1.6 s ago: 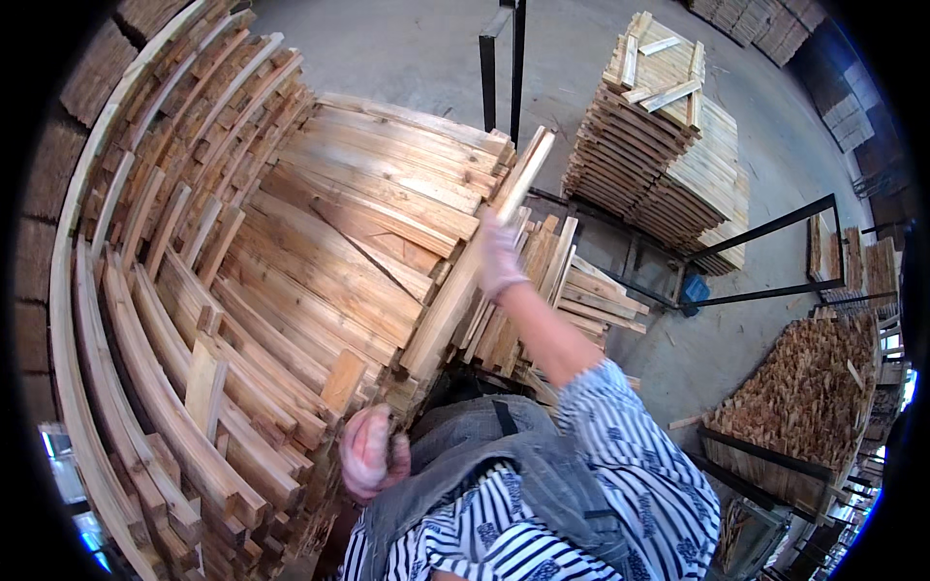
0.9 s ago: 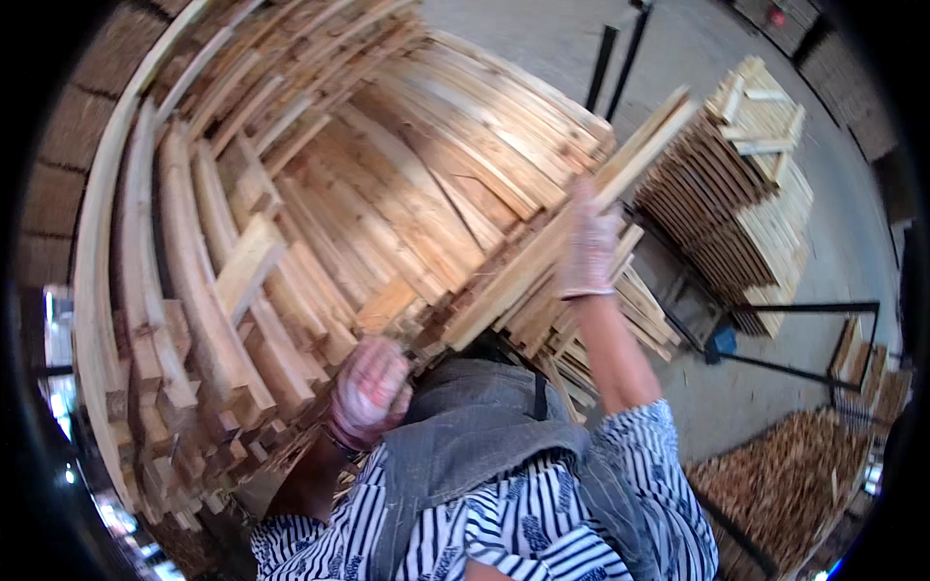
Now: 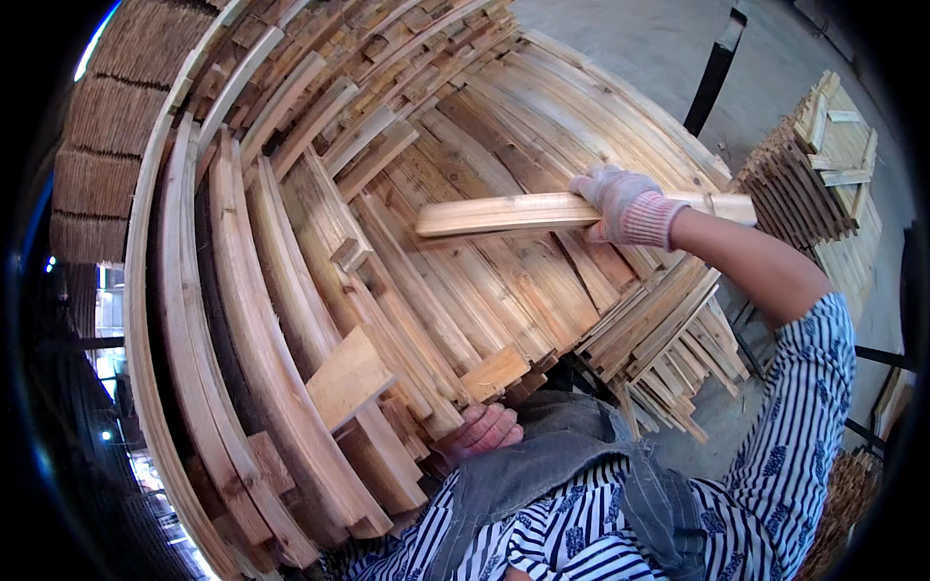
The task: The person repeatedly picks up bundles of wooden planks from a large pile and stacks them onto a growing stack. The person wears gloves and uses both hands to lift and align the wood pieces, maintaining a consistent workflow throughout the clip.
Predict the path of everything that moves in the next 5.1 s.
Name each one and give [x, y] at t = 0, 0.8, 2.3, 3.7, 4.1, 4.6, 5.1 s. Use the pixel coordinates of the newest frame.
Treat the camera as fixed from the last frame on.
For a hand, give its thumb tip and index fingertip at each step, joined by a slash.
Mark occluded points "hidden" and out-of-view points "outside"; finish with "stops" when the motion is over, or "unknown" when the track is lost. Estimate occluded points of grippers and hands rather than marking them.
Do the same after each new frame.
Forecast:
pale narrow wooden slats: [581, 212] [465, 119] [453, 109] stops
bundle of light wooden planks: hidden hidden [696, 339] [685, 369] [684, 353] [706, 156] [505, 97]
single flat wooden slat: hidden hidden hidden [691, 372] [699, 384] [863, 189] [613, 143]
left hand: [454, 425]/[454, 440] [467, 413]/[467, 435] [569, 460]/[584, 439] [608, 411]/[603, 394] [679, 407]/[679, 381] [698, 415]/[681, 302] [567, 217]/[519, 159]
right hand: [597, 232]/[579, 194] [449, 121]/[450, 115] [653, 428]/[652, 415] [652, 399]/[651, 387] [668, 429]/[681, 415] [712, 431]/[758, 297] [567, 274]/[554, 184]

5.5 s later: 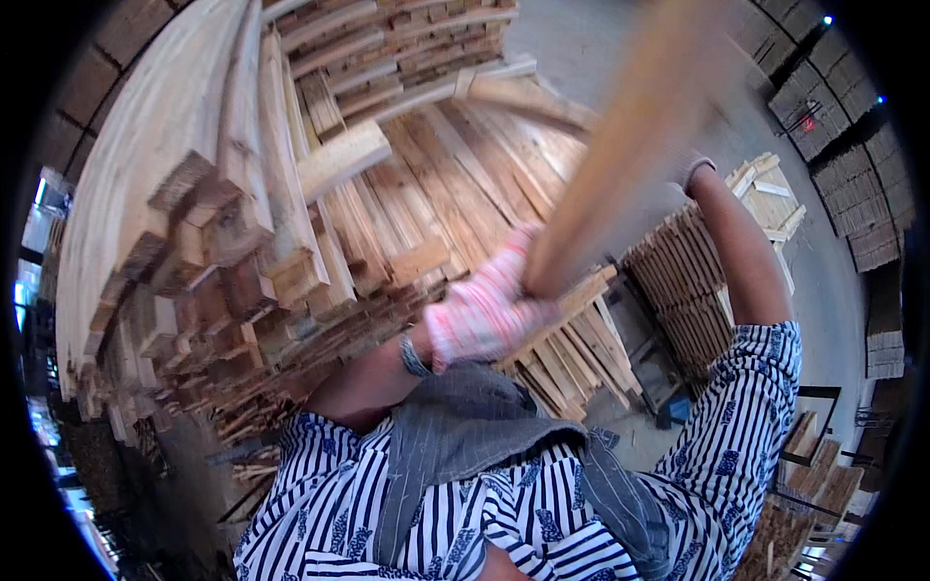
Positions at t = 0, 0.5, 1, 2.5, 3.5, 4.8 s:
bundle of light wooden planks: [618, 160] [644, 306] [470, 198] [373, 194] hidden hidden
single flat wooden slat: [567, 116] [519, 214] [575, 188] stops
left hand: [553, 308]/[549, 236] [542, 388]/[546, 322] [505, 254]/[512, 228] [426, 357]/[442, 348] [460, 308]/[451, 323] [528, 312]/[515, 302]
right hand: [612, 162]/[612, 132] [556, 207]/[539, 190] [531, 249]/[527, 201] [359, 194]/[371, 164] [520, 334]/[531, 338] [535, 320]/[539, 327]

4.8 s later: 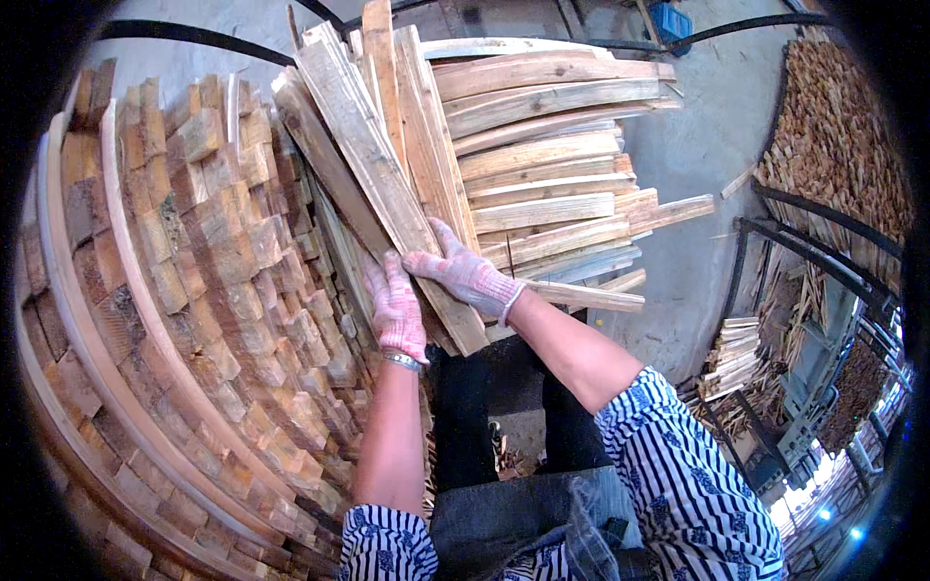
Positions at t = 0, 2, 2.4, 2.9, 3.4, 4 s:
brown wooden plank: [356, 196] hidden hidden hidden outside outside
orange-toned wooden plank: hidden [124, 529] [110, 480] [109, 524] hidden hidden

